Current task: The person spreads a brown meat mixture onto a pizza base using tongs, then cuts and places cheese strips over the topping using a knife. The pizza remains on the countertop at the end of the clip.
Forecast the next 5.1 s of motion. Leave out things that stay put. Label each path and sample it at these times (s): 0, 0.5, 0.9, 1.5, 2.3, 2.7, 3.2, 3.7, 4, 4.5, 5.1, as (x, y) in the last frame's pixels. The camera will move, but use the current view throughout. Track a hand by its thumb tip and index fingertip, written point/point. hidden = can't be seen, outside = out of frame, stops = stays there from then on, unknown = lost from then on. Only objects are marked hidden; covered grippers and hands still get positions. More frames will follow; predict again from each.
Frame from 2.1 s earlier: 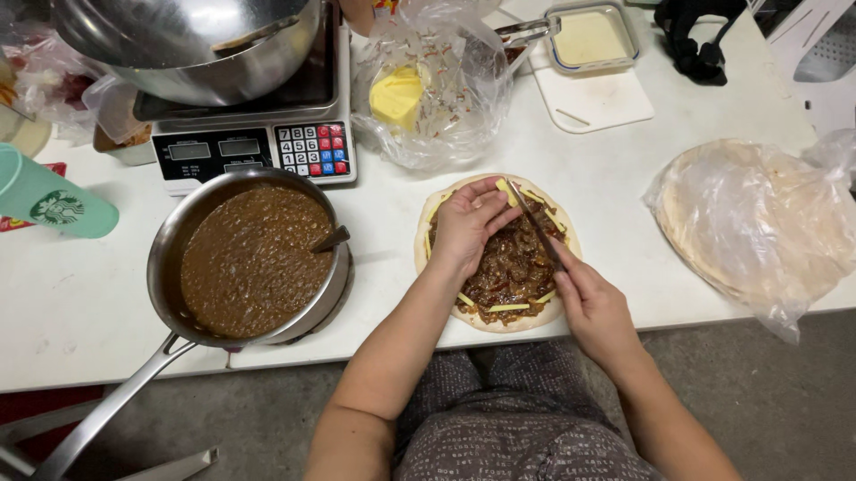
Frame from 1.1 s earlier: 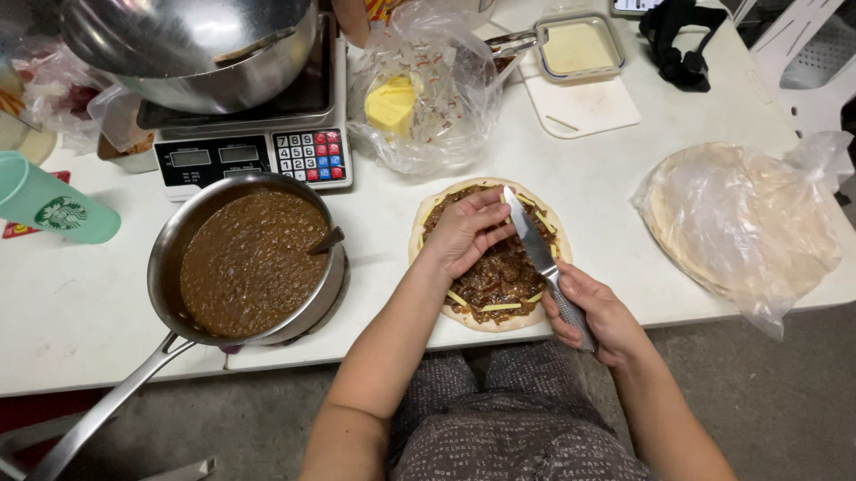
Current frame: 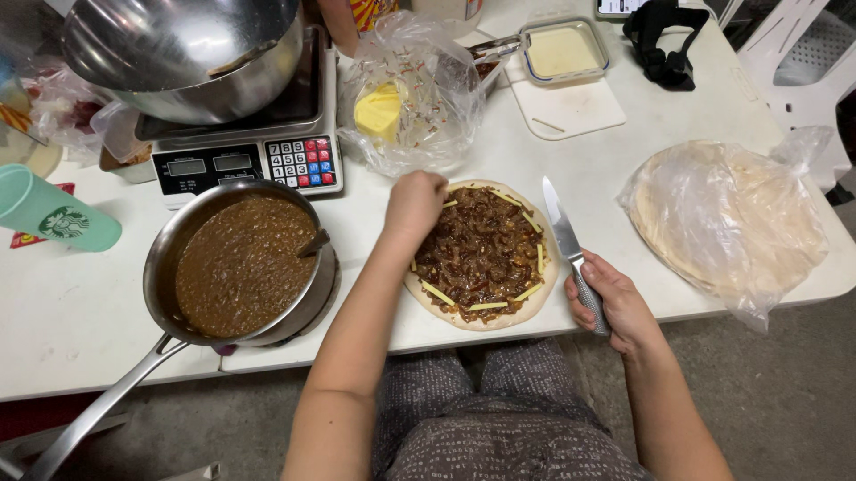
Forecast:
steel kitchen knife: (574, 255) (528, 251) (525, 250) (537, 238) (569, 244) (567, 250) (539, 263) (558, 257) (562, 260) (551, 262) (534, 258)
small piece of cheese: hidden (486, 192) (490, 195) hidden hidden hidden hidden hidden hidden (461, 204) (472, 196)
left hand: (444, 190)/(447, 181) (481, 195)/(486, 182) (486, 199)/(490, 185) (485, 193)/(490, 185) (477, 196)/(476, 193) (494, 182)/(501, 172) (490, 198)/(498, 192) (429, 224)/(422, 220) (430, 215)/(423, 216) (462, 209)/(469, 175) (472, 204)/(478, 183)
right hand: (587, 265)/(567, 250) (537, 274)/(532, 241) (533, 274)/(529, 240) (543, 268)/(540, 236) (574, 264)/(571, 240) (574, 266)/(562, 245) (559, 273)/(530, 252) (573, 267)/(550, 253) (578, 270)/(556, 256) (566, 279)/(549, 255) (546, 286)/(537, 258)

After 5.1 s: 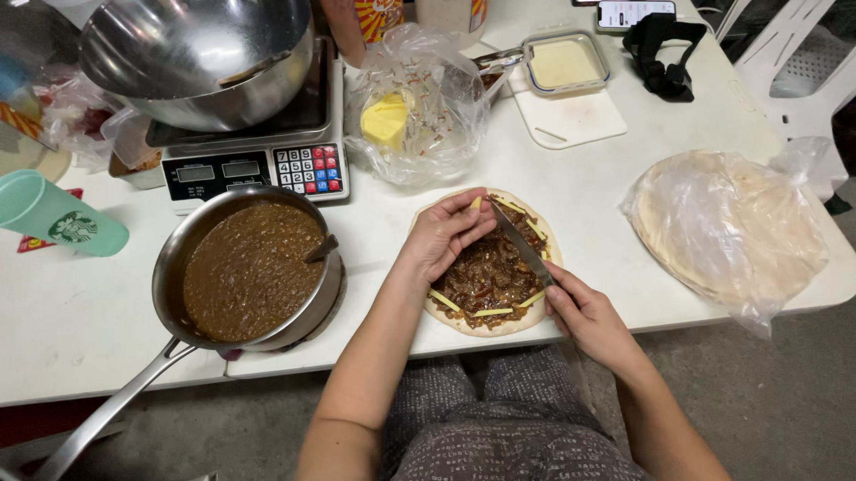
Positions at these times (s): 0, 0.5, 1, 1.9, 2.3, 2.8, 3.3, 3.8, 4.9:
steel kitchen knife: (538, 265) (521, 256) (520, 257) (532, 277) (535, 279) (536, 282) (529, 258) (522, 255) (566, 254)
left hand: (476, 211)/(482, 191) (474, 211)/(474, 199) (477, 213)/(477, 201) (477, 220)/(488, 209) (483, 219)/(488, 211) (484, 221)/(494, 210) (481, 214)/(483, 205) (481, 215)/(483, 207) (462, 207)/(466, 207)
right hand: (550, 292)/(541, 265) (532, 287)/(528, 252) (529, 287)/(523, 253) (551, 290)/(527, 274) (551, 293)/(533, 273) (557, 289)/(528, 275) (537, 288)/(535, 255) (528, 286)/(524, 252) (572, 288)/(574, 258)

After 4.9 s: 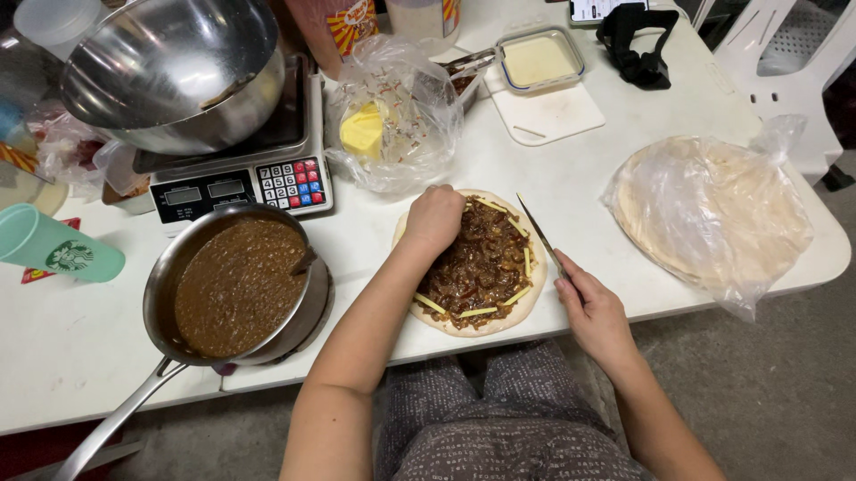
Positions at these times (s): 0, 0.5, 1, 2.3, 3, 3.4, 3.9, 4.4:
steel kitchen knife: (550, 250) (537, 268) (563, 261) (520, 252) (528, 250) (523, 254) (526, 259) (505, 296)
small piece of cheese: hidden hidden hidden (474, 203) hidden hidden hidden (441, 237)
left hand: (448, 209)/(452, 209) (492, 206)/(505, 191) (487, 203)/(491, 198) (476, 208)/(483, 189) (432, 217)/(434, 206) (413, 254)/(410, 248) (409, 246)/(411, 236) (442, 242)/(448, 225)
right hand: (558, 283)/(558, 253) (553, 286)/(534, 263) (576, 277)/(554, 258) (532, 288)/(527, 252) (541, 287)/(537, 252) (538, 293)/(533, 259) (539, 294)/(534, 262) (526, 311)/(501, 291)

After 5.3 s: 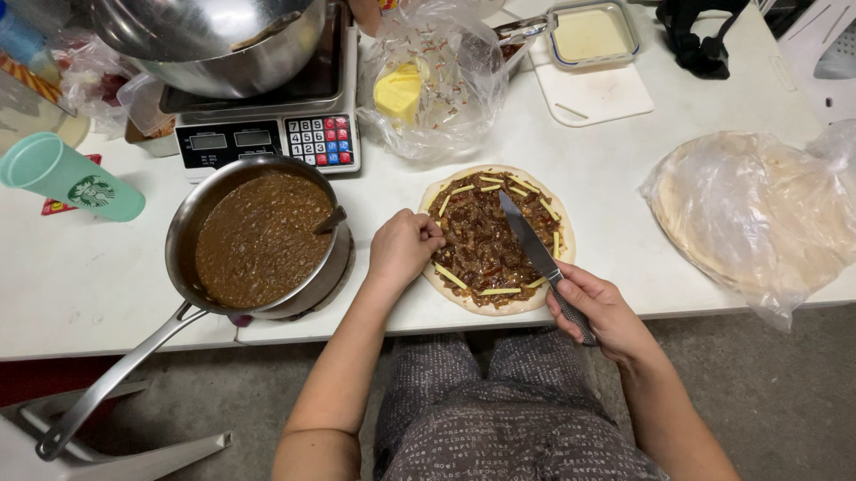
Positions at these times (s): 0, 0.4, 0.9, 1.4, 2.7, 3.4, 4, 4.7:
steel kitchen knife: (546, 265) (547, 242) (473, 133) (488, 109) (438, 126) (444, 136) (437, 129) (439, 128)
left hand: (441, 243)/(436, 240) (426, 184)/(426, 172) (425, 138)/(412, 118) (427, 151)/(414, 163) (422, 162)/(406, 154) (415, 150)/(408, 142) (413, 135)/(407, 96) (407, 129)/(407, 115)
right hand: (562, 284)/(543, 260) (564, 262)/(547, 239) (486, 151)/(484, 134) (495, 121)/(496, 108) (447, 139)/(463, 135) stops

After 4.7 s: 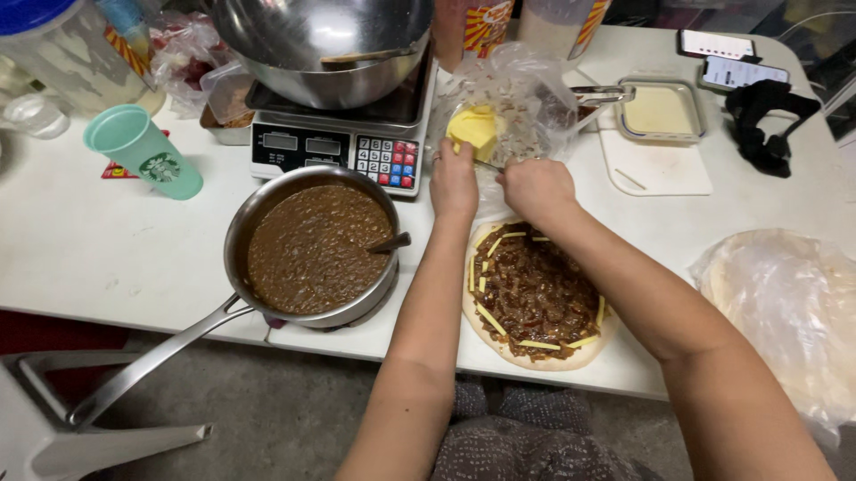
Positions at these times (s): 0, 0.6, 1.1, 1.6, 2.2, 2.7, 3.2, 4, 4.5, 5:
steel kitchen knife: (498, 170) (505, 171) (524, 171) (533, 169) (543, 170) (553, 174) (550, 174) (555, 167) (557, 173) (548, 173)
yellow cheese block: (472, 132) (473, 132) (479, 129) (482, 125) (489, 126) (501, 133) (491, 137) (495, 129) stops
left hand: (465, 165)/(468, 151) (447, 138)/(438, 130) (450, 126)/(442, 140) (446, 108)/(440, 108) (458, 115)/(450, 122) (474, 138)/(461, 150) (460, 145)/(448, 141) (463, 152)/(452, 125) (451, 152)/(452, 118) (476, 166)/(494, 153)
right hand: (498, 180)/(515, 180) (508, 181)/(525, 181) (532, 181)/(550, 181) (542, 181)/(558, 184) (553, 181)/(569, 183) (564, 184)/(577, 187) (559, 184)/(569, 186) (563, 179)/(569, 183) (569, 189)/(584, 187) (561, 187)/(570, 185)

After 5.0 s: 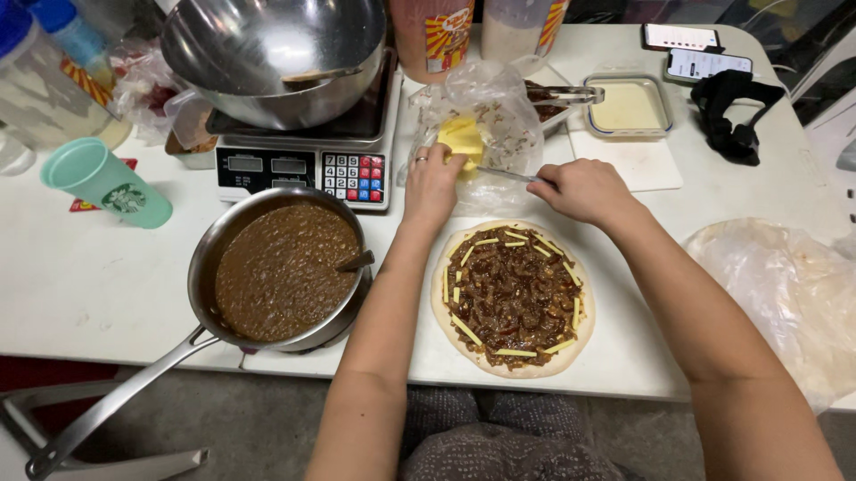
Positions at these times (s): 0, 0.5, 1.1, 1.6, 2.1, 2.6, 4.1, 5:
steel kitchen knife: (519, 176) (500, 169) (506, 181) (520, 175) (502, 169) (488, 169) (504, 159) (506, 167)
left hand: (447, 175)/(464, 160) (448, 179)/(454, 171) (450, 180)/(460, 169) (448, 172)/(447, 157) (449, 145)/(444, 135) (457, 139)/(450, 127) (446, 129)/(440, 102) (456, 152)/(458, 142)
right hand: (532, 190)/(542, 187) (508, 180)/(520, 179) (514, 189)/(526, 187) (526, 184)/(537, 185) (512, 185)/(524, 195) (498, 189)/(513, 192) (515, 173)/(517, 191) (517, 187)/(526, 195)

